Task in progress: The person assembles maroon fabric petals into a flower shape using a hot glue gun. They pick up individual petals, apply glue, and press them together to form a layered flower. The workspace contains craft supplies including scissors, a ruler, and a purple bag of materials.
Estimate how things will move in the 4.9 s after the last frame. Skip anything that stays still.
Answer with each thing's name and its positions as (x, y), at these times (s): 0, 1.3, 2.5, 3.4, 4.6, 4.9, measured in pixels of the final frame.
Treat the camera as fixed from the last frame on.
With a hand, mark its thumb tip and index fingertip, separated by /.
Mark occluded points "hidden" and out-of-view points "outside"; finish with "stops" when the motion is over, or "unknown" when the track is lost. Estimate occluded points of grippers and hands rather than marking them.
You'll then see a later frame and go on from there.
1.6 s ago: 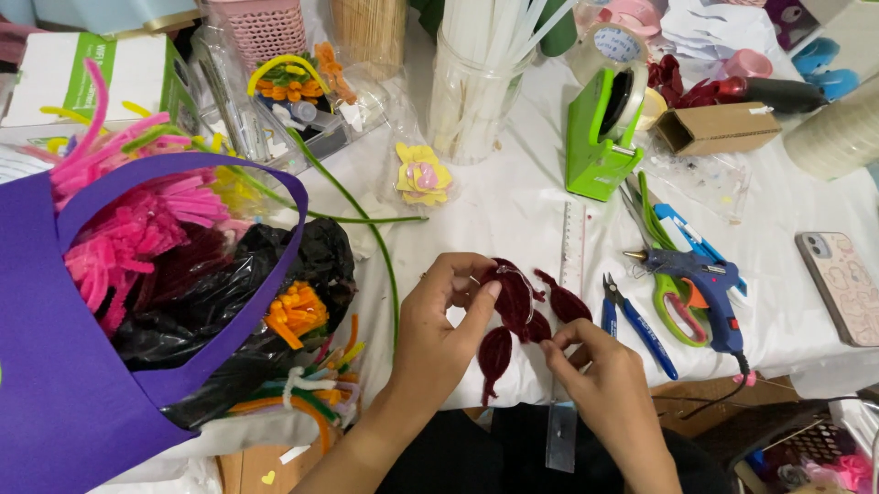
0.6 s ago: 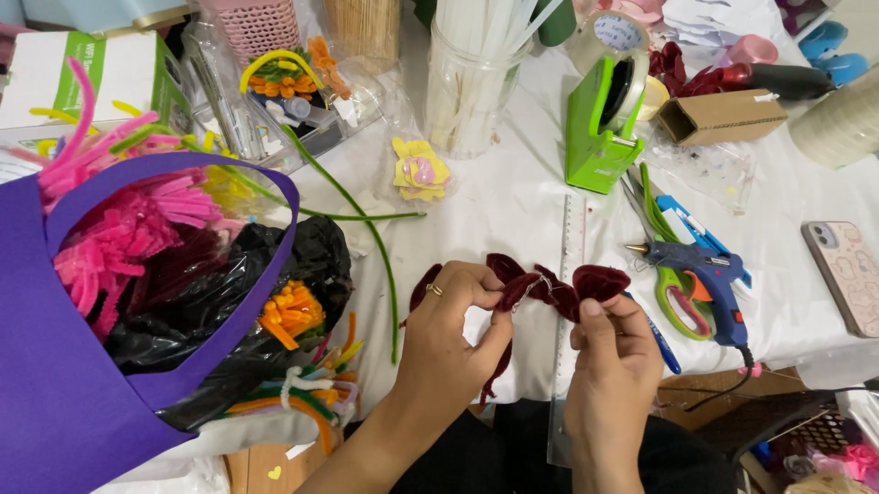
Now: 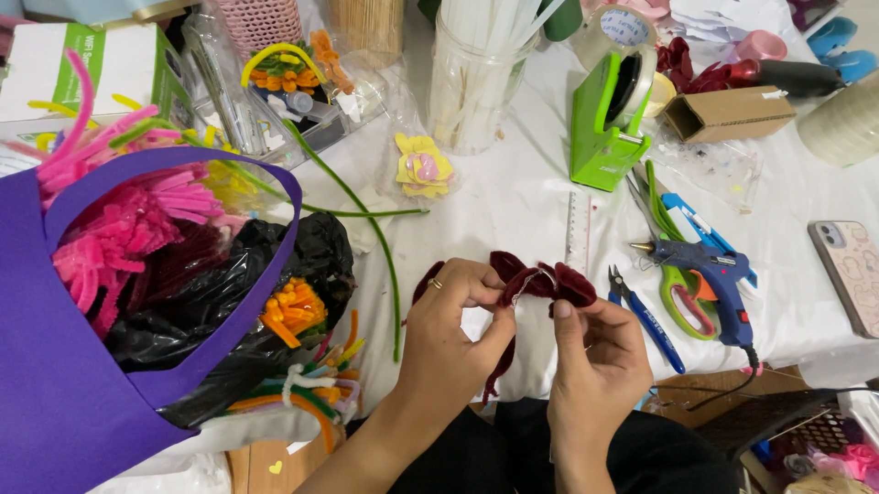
maroon fabric petal: (519, 284) (520, 285) (523, 297) (530, 306) stops
maroon fabric petal: (574, 284) (550, 288) (545, 311) (553, 326) stops
left hand: (502, 304)/(494, 305) (504, 305)/(501, 311) (495, 313)/(494, 313) (509, 318)/(500, 316) (508, 320)/(510, 320) (510, 320)/(522, 307)
right hand: (566, 303)/(578, 300) (561, 296)/(568, 293) (543, 330)/(598, 314) (560, 325)/(563, 329) (559, 316)/(568, 323) (557, 318)/(566, 325)

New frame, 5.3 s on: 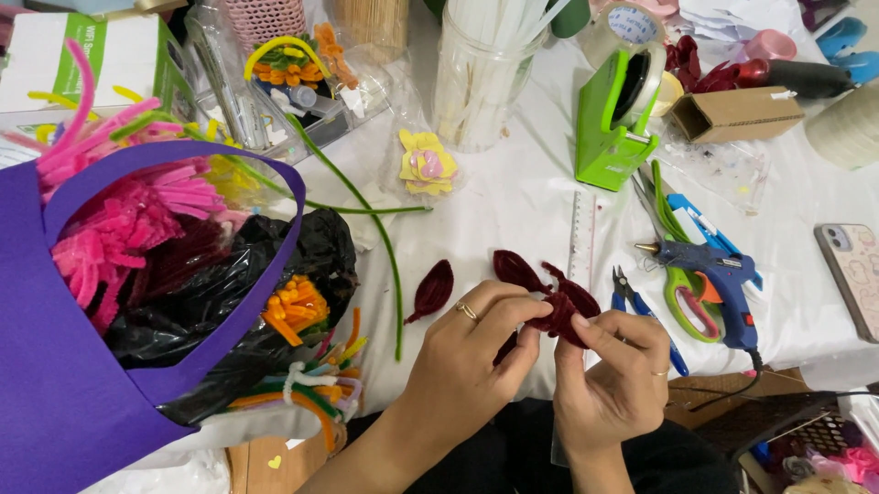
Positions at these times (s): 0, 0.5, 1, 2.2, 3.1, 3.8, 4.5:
maroon fabric petal: (551, 312) (535, 320) (572, 328) (578, 360) (582, 305) (563, 336) (559, 334)
maroon fabric petal: (566, 321) (546, 332) (576, 340) (581, 367) (586, 309) (571, 338) (568, 336)
left hand: (526, 320)/(544, 308) (511, 314)/(510, 308) (547, 366)/(560, 293) (592, 390)/(595, 334) (561, 341)/(546, 312) (567, 347)/(566, 349) (566, 346)/(563, 345)
right hand: (572, 317)/(581, 321) (553, 346)/(620, 329) (605, 346)/(627, 360) (600, 371)/(606, 342) (623, 342)/(631, 330) (604, 355)/(589, 353) (588, 360)/(579, 299)

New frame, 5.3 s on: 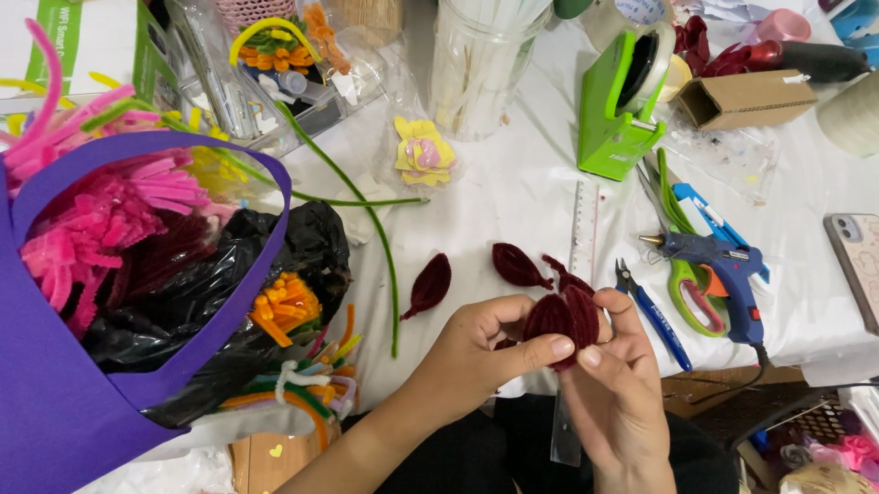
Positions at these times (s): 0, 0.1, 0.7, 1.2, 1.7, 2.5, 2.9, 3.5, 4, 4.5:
maroon fabric petal: (554, 327) (552, 325) (558, 328) (566, 336) (563, 347) stops
maroon fabric petal: (573, 324) (573, 323) (568, 327) (575, 336) (572, 347) stops
left hand: (567, 344)/(573, 337) (567, 342)/(570, 333) (548, 323)/(562, 339) (554, 324)/(520, 363) (555, 327)/(503, 355) (558, 338)/(549, 368) (558, 332)/(565, 363) (553, 323)/(573, 345) (536, 310)/(575, 354) (555, 327)/(563, 360)
right hand: (584, 353)/(595, 297) (582, 352)/(595, 298) (600, 343)/(588, 304) (596, 351)/(592, 313) (593, 360)/(583, 313) (598, 364)/(581, 320) (596, 361)/(584, 327) (585, 360)/(586, 333) (595, 351)/(597, 331) (588, 355)/(585, 342)

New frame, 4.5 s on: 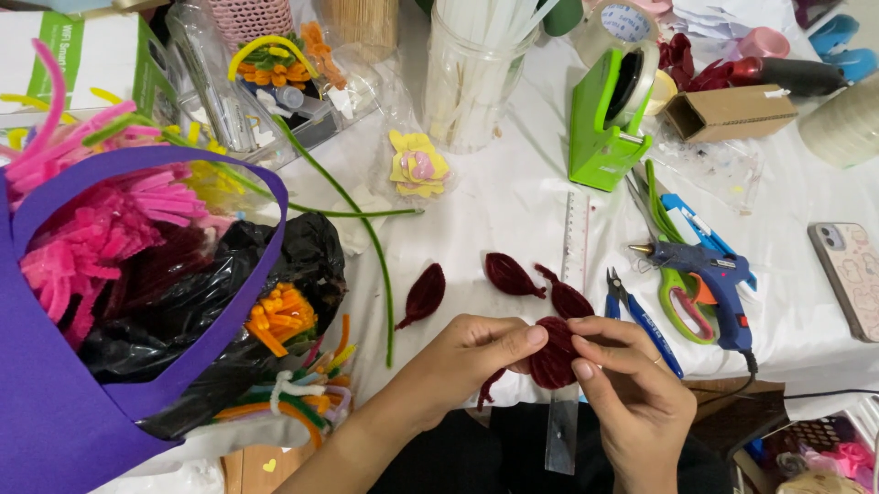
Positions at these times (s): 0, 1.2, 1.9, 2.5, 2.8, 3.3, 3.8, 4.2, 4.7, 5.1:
maroon fabric petal: (552, 353) (558, 356) (545, 317) (556, 320) (560, 322) (566, 321) (570, 321) (573, 320) (576, 315) (580, 302)
maroon fabric petal: (558, 353) (565, 355) (550, 320) (560, 323) (564, 323) (570, 324) (574, 324) (577, 323) (580, 316) (586, 303)
left hand: (544, 331)/(553, 363) (541, 339)/(529, 374) (509, 299)/(530, 329) (521, 312)/(549, 331) (526, 330)/(556, 326) (531, 349)/(568, 338) (531, 348)/(559, 357) (532, 348)/(559, 359) (527, 353)/(558, 361) (530, 363)/(561, 376)
right hand: (577, 358)/(574, 345) (578, 383)/(579, 341) (662, 362)/(665, 327) (577, 351)/(597, 330) (583, 351)/(600, 337) (593, 347)/(606, 337) (603, 341)/(614, 333) (607, 338)/(616, 327) (611, 331)/(622, 321) (611, 330)/(622, 326)

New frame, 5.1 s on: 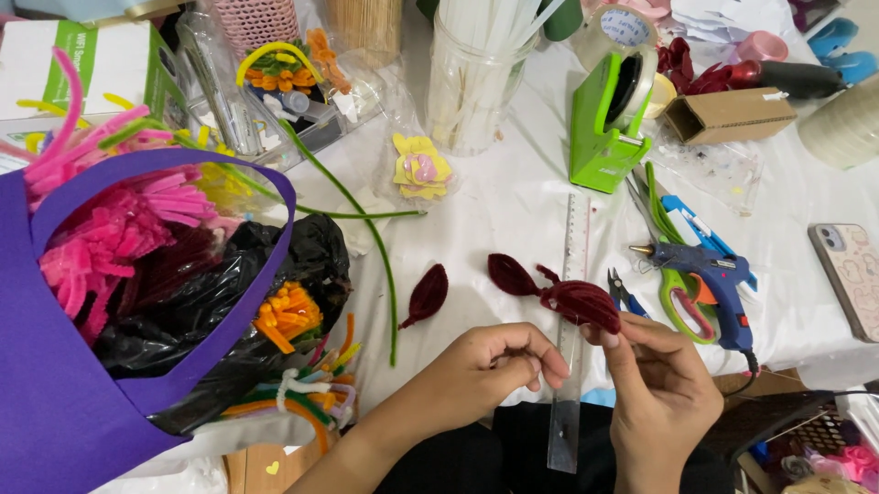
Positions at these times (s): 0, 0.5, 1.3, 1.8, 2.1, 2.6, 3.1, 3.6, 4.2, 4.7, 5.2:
maroon fabric petal: (581, 303) (582, 304) (559, 311) (546, 315) (549, 311) (551, 306) (588, 304) (580, 320) (584, 323) (593, 325) (594, 326)
maroon fabric petal: (586, 305) (587, 306) (563, 314) (551, 318) (553, 314) (555, 307) (592, 304) (593, 317) (590, 322) (598, 325) (598, 326)
left hand: (531, 364)/(563, 377) (564, 377)/(528, 379) (542, 323)/(521, 322) (512, 306)/(509, 314) (505, 308)/(510, 313) (511, 327)/(505, 313) (524, 329)/(541, 333) (520, 314)/(502, 323) (510, 310)/(512, 311) (503, 308)/(488, 338) (493, 311)/(497, 264)
right hand: (612, 331)/(622, 328) (610, 332)/(618, 333) (582, 340)/(590, 338) (567, 343)/(572, 341) (568, 336)/(575, 331) (575, 325)/(580, 325) (611, 328)/(614, 327) (592, 340)/(582, 335) (588, 344)/(587, 342) stops

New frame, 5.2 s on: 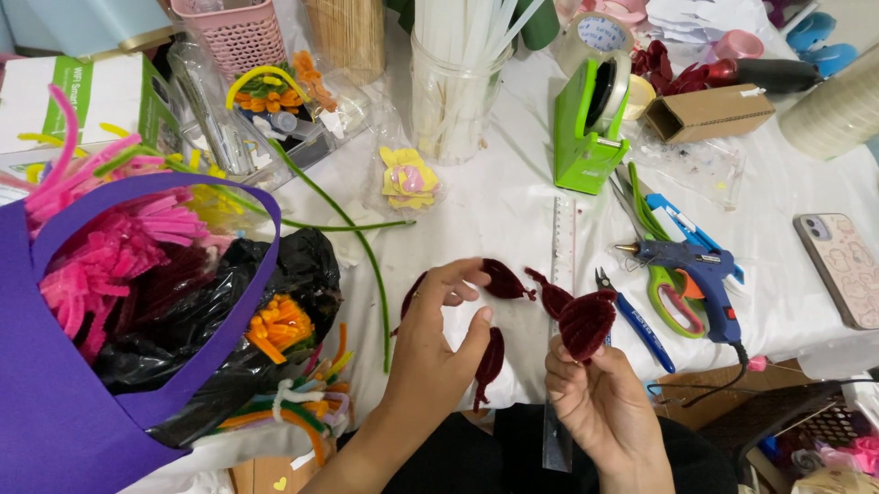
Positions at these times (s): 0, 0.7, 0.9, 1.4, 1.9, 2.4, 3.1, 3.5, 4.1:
maroon fabric petal: (585, 325) (543, 347) (539, 344) (520, 315) (514, 314) (507, 315) (538, 322) (551, 336) (550, 330)
maroon fabric petal: (589, 325) (547, 348) (543, 345) (525, 315) (518, 314) (511, 315) (542, 324) (555, 338) (554, 332)
left hand: (482, 314)/(484, 268) (549, 373)/(565, 315) (541, 368)/(557, 318) (504, 314)/(520, 276) (492, 302)/(509, 273) (482, 301)/(496, 263) (512, 325)/(533, 277) (530, 349)/(543, 297) (523, 338)/(536, 298)
right hand: (585, 346)/(578, 340) (549, 358)/(535, 351) (549, 362)/(547, 368) (528, 376)/(553, 343) (547, 356)/(548, 340) (537, 356)/(530, 338) (571, 348)/(565, 337) (588, 352)/(590, 357) (570, 360)/(578, 345)

